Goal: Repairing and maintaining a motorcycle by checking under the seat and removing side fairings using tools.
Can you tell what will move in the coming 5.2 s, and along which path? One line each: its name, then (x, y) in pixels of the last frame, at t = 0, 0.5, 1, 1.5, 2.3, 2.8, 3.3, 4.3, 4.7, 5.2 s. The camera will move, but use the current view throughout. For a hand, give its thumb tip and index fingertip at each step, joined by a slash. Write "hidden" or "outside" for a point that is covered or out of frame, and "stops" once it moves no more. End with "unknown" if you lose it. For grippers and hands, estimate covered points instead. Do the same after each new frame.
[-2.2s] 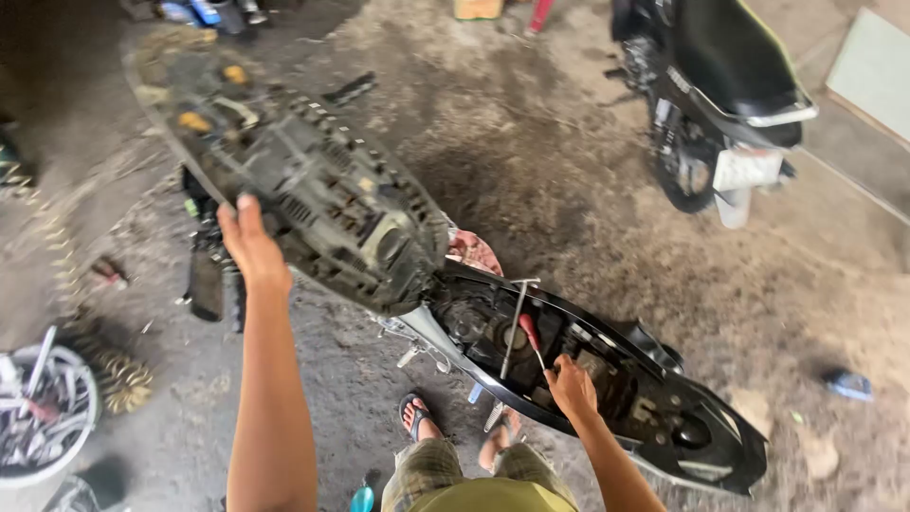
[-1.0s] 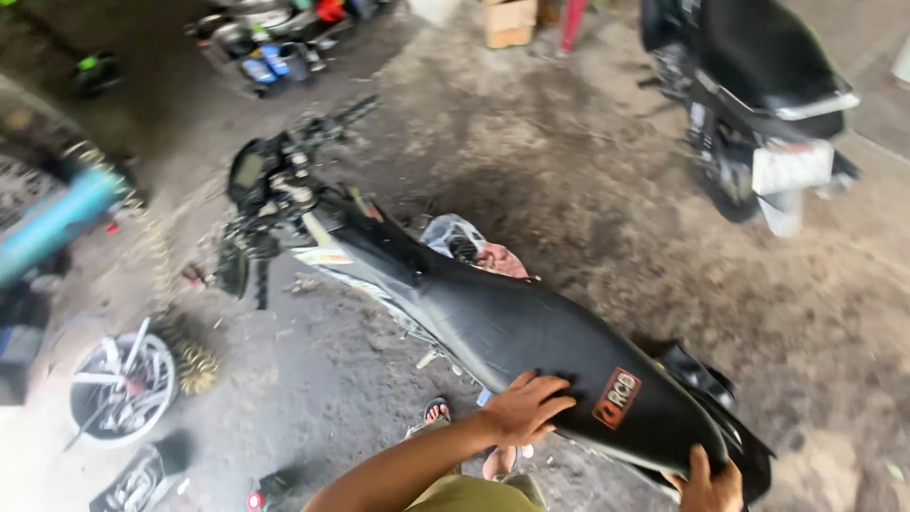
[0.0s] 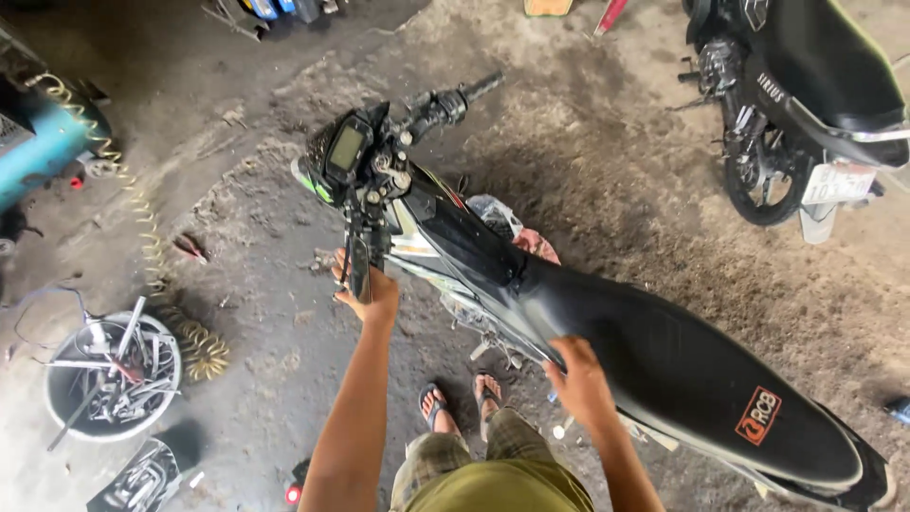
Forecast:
black motorcycle with green accents: (529, 292) (547, 276) (503, 255) (497, 252) (518, 249) (516, 255) stops
ignition key: (387, 166) (387, 166) (435, 177) stops
left hand: (387, 275)/(341, 249) (375, 269)/(359, 225) (390, 277)/(359, 235) (389, 277)/(356, 236) (388, 276)/(355, 235) (388, 278)/(357, 240) (387, 276)/(355, 242) (387, 279)/(354, 246) (387, 279)/(356, 246) (385, 277)/(362, 258)
right hand: (553, 359)/(559, 339) (507, 257)/(508, 253) (428, 179)/(446, 182) (428, 180)/(446, 188) (523, 168)/(531, 115) (525, 185)/(517, 133) (522, 187)/(515, 136) stops

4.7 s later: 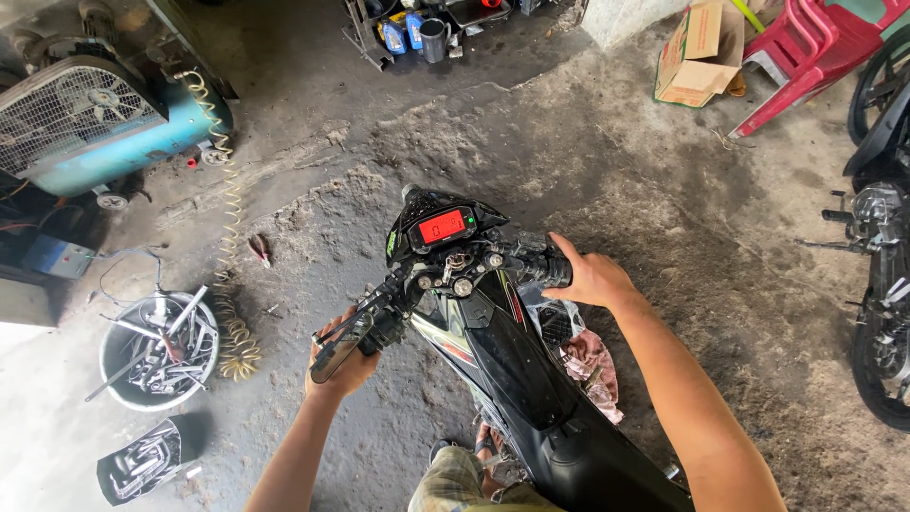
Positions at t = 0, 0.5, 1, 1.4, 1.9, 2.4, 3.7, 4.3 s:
left hand: (374, 351)/(355, 308) (373, 349)/(357, 322) (370, 350)/(357, 326) stops

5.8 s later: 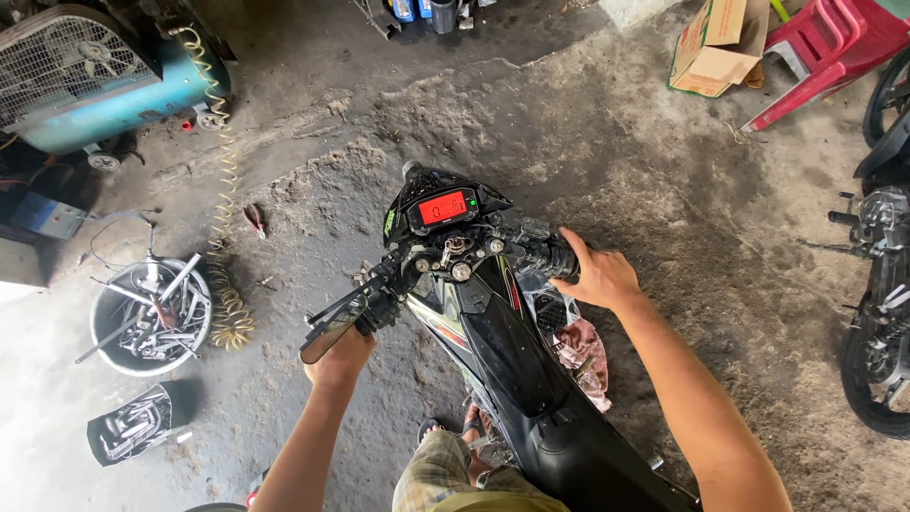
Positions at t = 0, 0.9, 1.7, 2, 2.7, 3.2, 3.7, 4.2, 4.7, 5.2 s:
left hand: (364, 333)/(353, 319) (366, 333)/(354, 323) (368, 333)/(355, 325) (367, 333)/(355, 326) (364, 333)/(354, 321) (362, 332)/(340, 305) (364, 333)/(346, 307) (362, 331)/(342, 312) (362, 331)/(343, 306) (363, 333)/(342, 301)

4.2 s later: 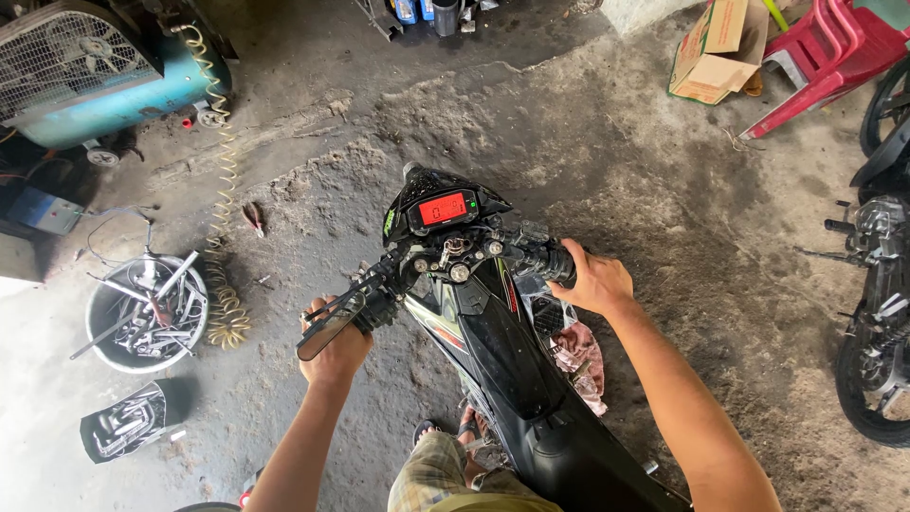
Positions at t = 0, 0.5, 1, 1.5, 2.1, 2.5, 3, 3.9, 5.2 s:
left hand: (360, 329)/(341, 310) (360, 330)/(342, 304) (362, 331)/(341, 299) stops

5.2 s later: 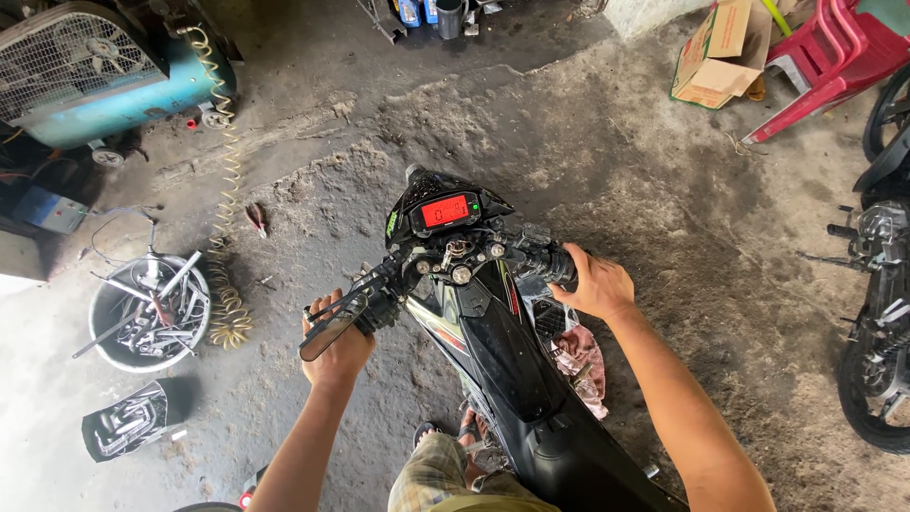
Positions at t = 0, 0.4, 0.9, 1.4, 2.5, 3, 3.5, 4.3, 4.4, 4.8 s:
left hand: (364, 328)/(342, 294) (363, 331)/(342, 295) (364, 332)/(344, 300) (363, 332)/(341, 310) (362, 326)/(354, 320) stops

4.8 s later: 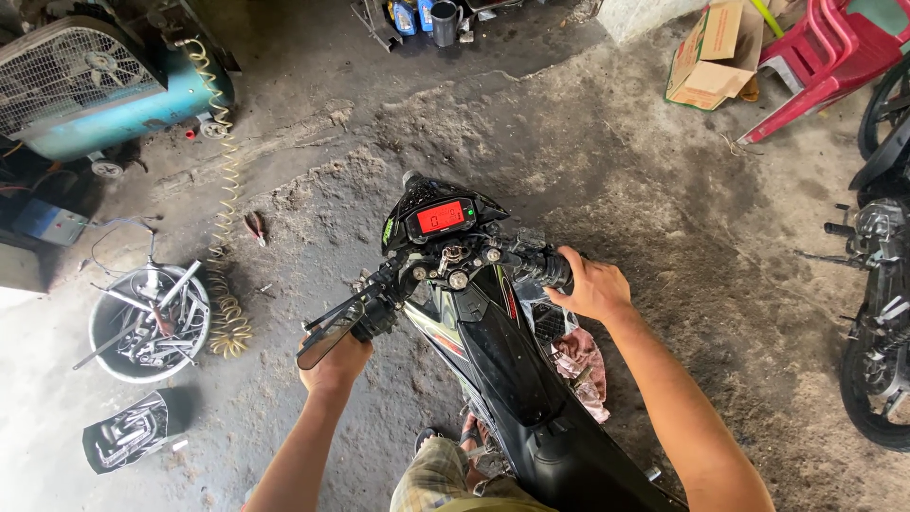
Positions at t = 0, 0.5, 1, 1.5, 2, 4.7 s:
black motorcycle with green accents: (506, 364) (505, 363) (509, 361) (503, 354) (498, 356) (559, 414)
ignition key: (452, 256) (452, 256) (452, 256) (470, 251) (475, 247) hidden
left hand: (357, 335)/(349, 329) (359, 335)/(350, 327) (365, 331)/(344, 291) (380, 320)/(365, 290) (386, 317)/(370, 289) (560, 407)/(558, 382)
right hand: (548, 291)/(564, 247) (549, 291)/(565, 247) (493, 277)/(505, 260) (471, 251)/(481, 239) (478, 254)/(484, 238) outside

